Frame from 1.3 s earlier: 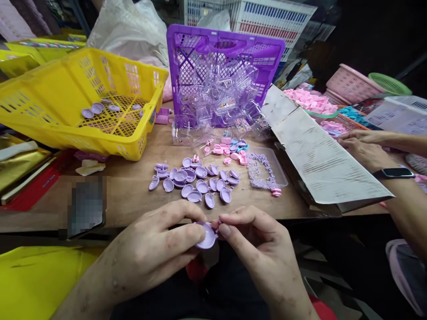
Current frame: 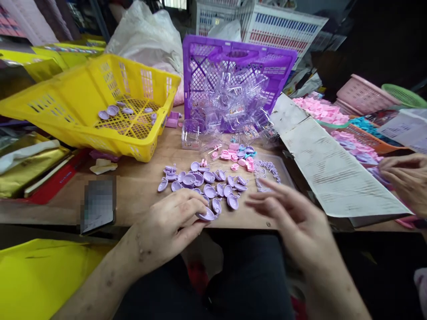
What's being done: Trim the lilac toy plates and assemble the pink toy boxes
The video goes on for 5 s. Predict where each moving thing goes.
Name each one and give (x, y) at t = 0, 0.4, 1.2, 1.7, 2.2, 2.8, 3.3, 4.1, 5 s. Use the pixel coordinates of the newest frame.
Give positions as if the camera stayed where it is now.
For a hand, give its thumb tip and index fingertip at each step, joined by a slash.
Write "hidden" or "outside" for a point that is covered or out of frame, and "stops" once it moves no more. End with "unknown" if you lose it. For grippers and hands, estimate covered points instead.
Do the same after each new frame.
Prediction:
lilac toy plate: (207, 214) (165, 163) hidden hidden hidden hidden hidden hidden hidden
lilac toy plate: hidden hidden hidden (169, 122) (217, 224) (221, 246) (218, 253) (216, 254) (214, 251)
small lilac plastic pin: hidden hidden hidden hidden (256, 213) (239, 230) (238, 241) (226, 244) (223, 242)
left hand: (198, 213)/(206, 215) (182, 160)/(180, 152) unknown

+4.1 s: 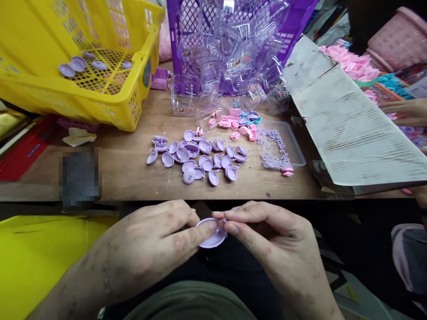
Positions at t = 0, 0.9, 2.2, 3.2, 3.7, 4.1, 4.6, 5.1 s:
lilac toy plate: (211, 233) (208, 228) (201, 207) hidden hidden hidden hidden hidden
lilac toy plate: hidden hidden hidden hidden hidden hidden (142, 95) (244, 223)
small lilac plastic pin: (223, 221) (220, 219) (213, 202) hidden hidden hidden hidden hidden
left hand: (198, 236)/(217, 224) (198, 233)/(206, 231) (204, 213)/(204, 208) (93, 47)/(89, 56) unknown
right hand: (221, 222)/(224, 219) (219, 219)/(223, 220) (234, 204)/(217, 192) unknown

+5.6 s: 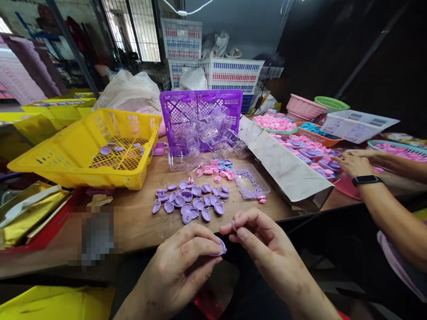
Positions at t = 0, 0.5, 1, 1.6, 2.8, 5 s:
lilac toy plate: (220, 247) (220, 251) (219, 249) (219, 249) (205, 233) hidden
small lilac plastic pin: (234, 227) (235, 246) (231, 247) (226, 247) (210, 229) hidden
left hand: (215, 256)/(223, 254) (210, 260)/(224, 259) (206, 258)/(223, 257) (209, 258)/(222, 254) (200, 239)/(207, 237) unknown
right hand: (235, 229)/(235, 230) (228, 246)/(234, 241) (230, 237)/(221, 240) (226, 245)/(228, 245) (225, 232)/(220, 222) unknown

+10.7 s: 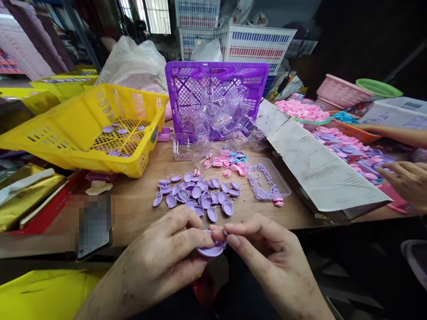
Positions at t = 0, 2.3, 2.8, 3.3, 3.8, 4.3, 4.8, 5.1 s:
lilac toy plate: hidden hidden hidden hidden (202, 263) (216, 267) (212, 258) (209, 253)
small lilac plastic pin: hidden hidden hidden hidden (241, 263) (233, 261) (222, 257) (216, 244)
left hand: (204, 250)/(220, 247) (123, 147)/(119, 144) unknown

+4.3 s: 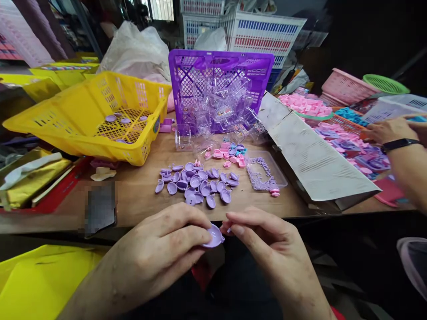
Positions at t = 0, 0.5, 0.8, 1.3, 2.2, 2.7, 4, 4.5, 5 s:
lilac toy plate: (213, 236) (210, 229) (207, 225) (200, 210) (211, 194) (208, 209) hidden hidden hidden
small lilac plastic pin: (228, 230) (219, 228) (214, 219) (208, 206) (218, 187) (217, 206) hidden hidden hidden
left hand: (199, 242)/(217, 240) (194, 235)/(210, 233) (193, 231)/(206, 229) (191, 216)/(200, 214) (205, 201)/(212, 200) (203, 215)/(214, 215) (129, 124)/(126, 123) (134, 129)/(130, 127) (159, 126)/(156, 125)
right hand: (229, 225)/(228, 215) (219, 227)/(218, 222) (216, 225)/(215, 225) (224, 207)/(215, 199) (215, 188)/(212, 182) (213, 209)/(218, 214) unknown

